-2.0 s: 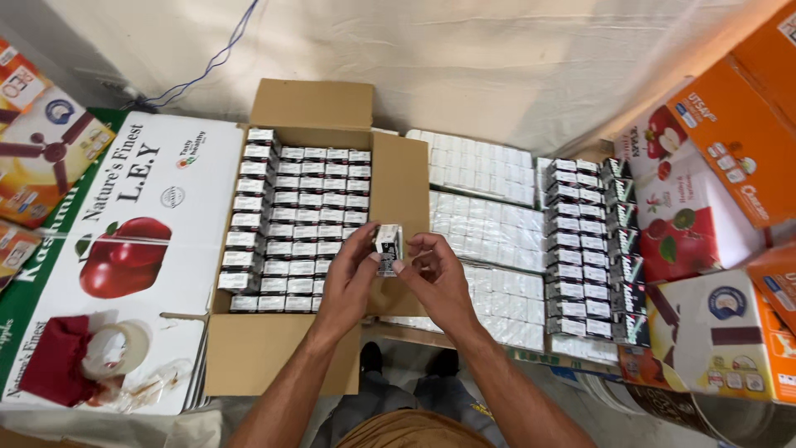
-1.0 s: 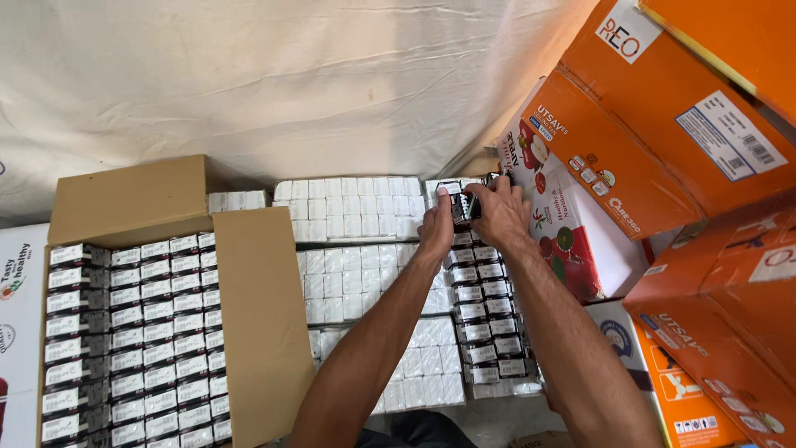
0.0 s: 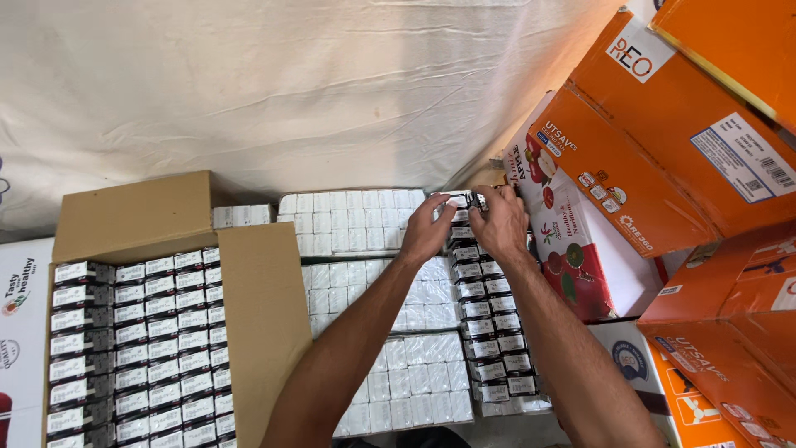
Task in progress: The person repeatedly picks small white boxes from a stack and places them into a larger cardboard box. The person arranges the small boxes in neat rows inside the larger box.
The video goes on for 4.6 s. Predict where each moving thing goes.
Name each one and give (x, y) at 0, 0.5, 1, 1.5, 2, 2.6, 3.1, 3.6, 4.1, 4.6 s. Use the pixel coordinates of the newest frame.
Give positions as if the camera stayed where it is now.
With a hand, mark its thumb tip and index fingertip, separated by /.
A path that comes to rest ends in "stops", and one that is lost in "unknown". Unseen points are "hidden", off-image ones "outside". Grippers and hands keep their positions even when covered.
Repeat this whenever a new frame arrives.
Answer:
small black-and-white box: outside outside outside outside outside outside (283, 351) (432, 278) (493, 234) (495, 226)
left hand: (454, 200)/(450, 194) (316, 298)/(324, 274) (142, 411)/(148, 387) outside outside outside/(95, 437) (275, 359)/(272, 320) (431, 284)/(417, 260) (475, 216)/(471, 218) (459, 208)/(474, 215)
right hand: (474, 210)/(473, 192) (357, 285)/(347, 267) (184, 392)/(167, 382) outside outside outside (294, 372)/(274, 336) (438, 308)/(430, 262) (499, 252)/(492, 220) (508, 246)/(499, 229)

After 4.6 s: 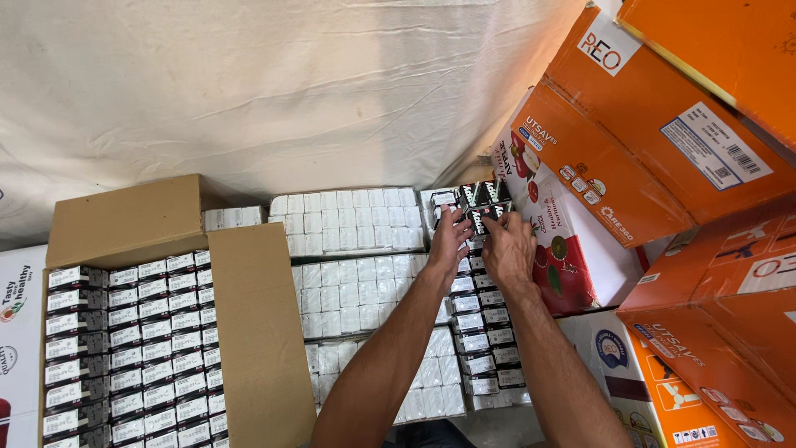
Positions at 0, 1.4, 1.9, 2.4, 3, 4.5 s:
small black-and-white box: (55, 445) (55, 445) (55, 445) (61, 447) (84, 444) (487, 259)
left hand: (442, 204)/(459, 211) (138, 421)/(142, 404) outside outside outside (474, 255)/(477, 260)
right hand: (493, 240)/(483, 224) (192, 403)/(169, 384) outside/(86, 433) outside outside/(107, 422) (491, 282)/(491, 247)

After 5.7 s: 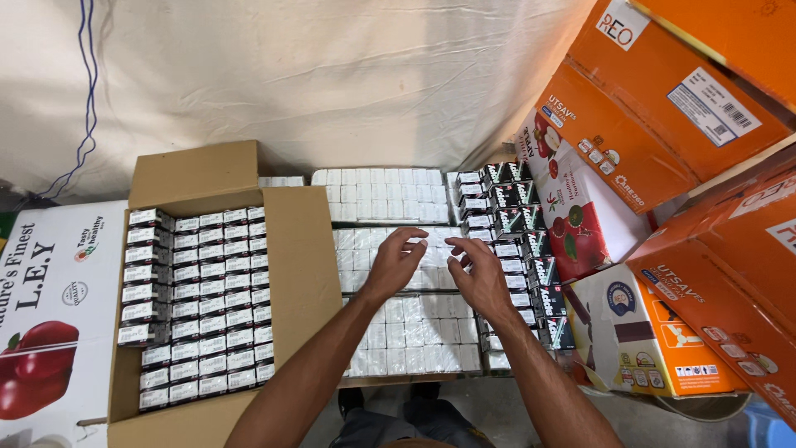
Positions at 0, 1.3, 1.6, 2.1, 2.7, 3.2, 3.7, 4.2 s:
small black-and-white box: (137, 333) (137, 333) (133, 343) (135, 345) (166, 324) (330, 283) (472, 280) (506, 247)
left hand: (422, 243)/(427, 234) (115, 357)/(100, 346) (126, 361)/(97, 345) (131, 353)/(92, 350) (139, 329)/(128, 303) (309, 274)/(327, 258) (452, 269)/(456, 261) (474, 238)/(481, 238)
right hand: (454, 261)/(446, 242) (141, 349)/(135, 325) (138, 353)/(135, 337) (136, 348)/(138, 330) (178, 353)/(161, 297) (324, 320)/(329, 260) (478, 308)/(472, 267) (522, 264)/(511, 232)

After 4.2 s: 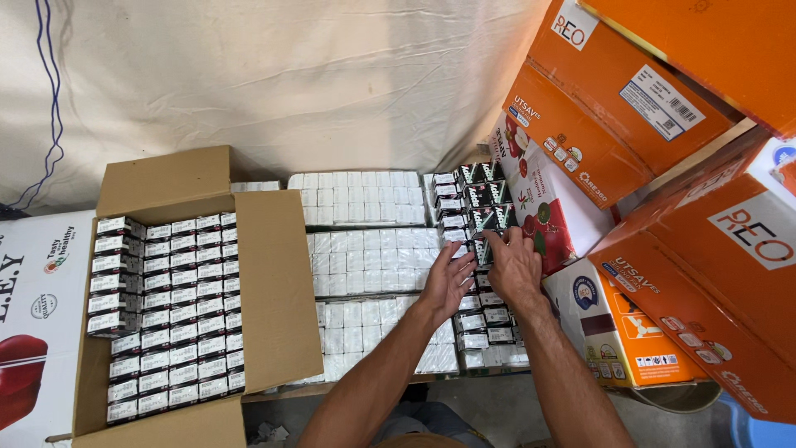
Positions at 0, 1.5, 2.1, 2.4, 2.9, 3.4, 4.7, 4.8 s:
small black-and-white box: (107, 324) (107, 324) (107, 324) (107, 324) (139, 338) (179, 319) (486, 291) (488, 284)
left hand: (449, 242)/(458, 242) (287, 296)/(290, 281) (146, 345)/(155, 336) (95, 349)/(125, 337) (107, 341)/(147, 339) (142, 313)/(168, 328) (469, 286)/(468, 282) (473, 278)/(474, 280)
right hand: (498, 267)/(487, 235) (335, 298)/(329, 282) (174, 350)/(162, 340) (125, 344)/(119, 315) (127, 356)/(119, 341) (165, 351)/(149, 311) (484, 315)/(488, 280) (492, 306)/(495, 270)

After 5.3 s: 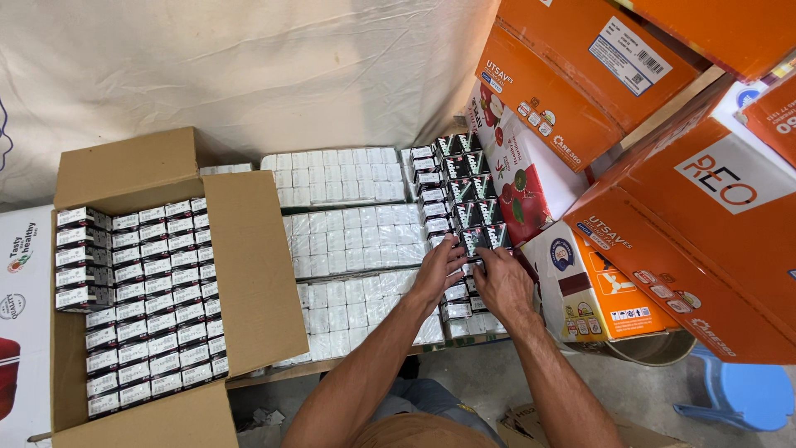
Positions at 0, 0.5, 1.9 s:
left hand: (449, 234)/(456, 238) (400, 257)/(403, 239) outside/(45, 324)
right hand: (476, 269)/(475, 253) (418, 271)/(417, 261) (77, 317)/(78, 282)

